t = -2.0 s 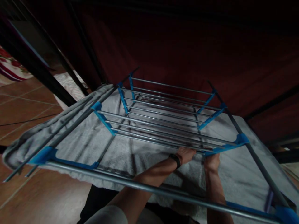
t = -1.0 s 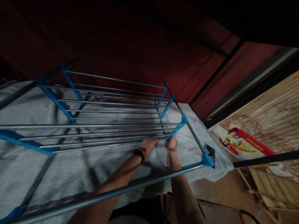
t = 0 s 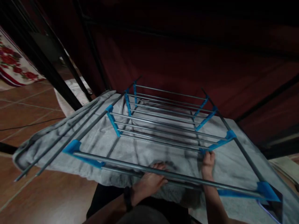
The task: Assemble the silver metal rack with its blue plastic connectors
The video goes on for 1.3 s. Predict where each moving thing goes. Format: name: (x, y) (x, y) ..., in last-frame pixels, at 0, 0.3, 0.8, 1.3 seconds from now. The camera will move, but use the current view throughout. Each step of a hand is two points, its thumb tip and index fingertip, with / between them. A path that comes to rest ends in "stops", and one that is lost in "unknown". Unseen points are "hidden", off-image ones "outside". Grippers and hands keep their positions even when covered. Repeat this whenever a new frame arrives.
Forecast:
left hand: (165, 182)/(168, 175) (147, 182)/(158, 178) (150, 178)/(161, 174) (150, 177)/(156, 172)
right hand: (207, 152)/(206, 151) (206, 150)/(207, 154) (206, 146)/(206, 148) (201, 159)/(201, 155)

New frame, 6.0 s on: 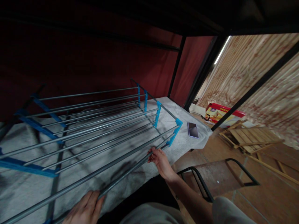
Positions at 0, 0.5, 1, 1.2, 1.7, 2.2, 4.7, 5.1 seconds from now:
silver metal rack with blue connectors: (114, 128) (114, 128) (114, 128) (114, 128) (114, 128) (117, 127) (112, 146) (112, 146)
silver metal rod: (128, 171) (128, 171) (128, 169) (129, 168) (128, 166) (129, 164) (134, 172) (134, 172)
right hand: (154, 149)/(151, 152) (153, 148)/(152, 150) (153, 148)/(152, 149) (151, 152)/(150, 151) (151, 150)/(151, 153) (185, 130)/(179, 130) (103, 195)/(92, 188) outside/(63, 223)

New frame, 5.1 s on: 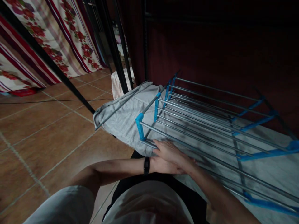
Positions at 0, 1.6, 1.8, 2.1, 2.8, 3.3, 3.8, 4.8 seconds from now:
silver metal rack with blue connectors: (199, 134) (197, 128) (197, 128) (197, 128) (197, 128) (198, 129) stops
silver metal rod: (201, 169) (194, 164) stops
left hand: (182, 168)/(189, 169) (134, 119)/(139, 126) (139, 121)/(139, 127) unknown
right hand: (154, 150)/(153, 144) (142, 135)/(141, 136) (142, 134)/(141, 133) (139, 132)/(140, 133) (145, 132)/(145, 133) (145, 134)/(143, 135) (145, 135)/(143, 138) (145, 137)/(144, 137)

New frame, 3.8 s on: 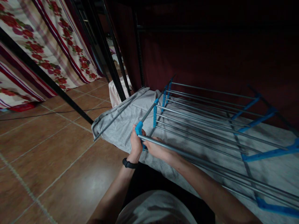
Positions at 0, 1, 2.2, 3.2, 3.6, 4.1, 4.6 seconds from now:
silver metal rack with blue connectors: (198, 132) (198, 133) (198, 133) (197, 133) (200, 131) (194, 124) (194, 124)
right hand: (144, 143)/(143, 146) (144, 145)/(144, 145) (147, 138)/(143, 136) (148, 136)/(144, 134) (146, 140)/(143, 134) (199, 173)/(191, 171) outside

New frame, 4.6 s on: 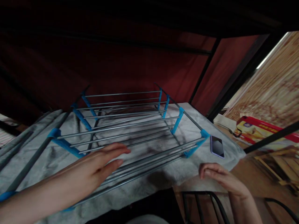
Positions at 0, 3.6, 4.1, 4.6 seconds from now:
left hand: (121, 163)/(122, 152) (169, 126)/(173, 123) (167, 126)/(171, 124) (173, 118)/(176, 114)
right hand: (204, 169)/(201, 177) (177, 117)/(174, 120) unknown

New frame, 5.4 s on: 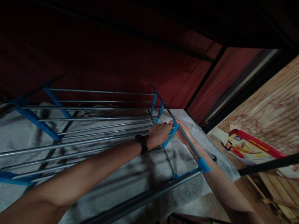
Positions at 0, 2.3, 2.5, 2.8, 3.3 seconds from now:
silver metal rack with blue connectors: (112, 136) (103, 150) (103, 150) (102, 146) (98, 147)
left hand: (169, 131)/(172, 129) outside outside outside/(5, 172) outside
right hand: (175, 121)/(172, 124) (94, 183)/(79, 176) (72, 177)/(55, 172) (27, 176)/(34, 171) outside/(4, 177)

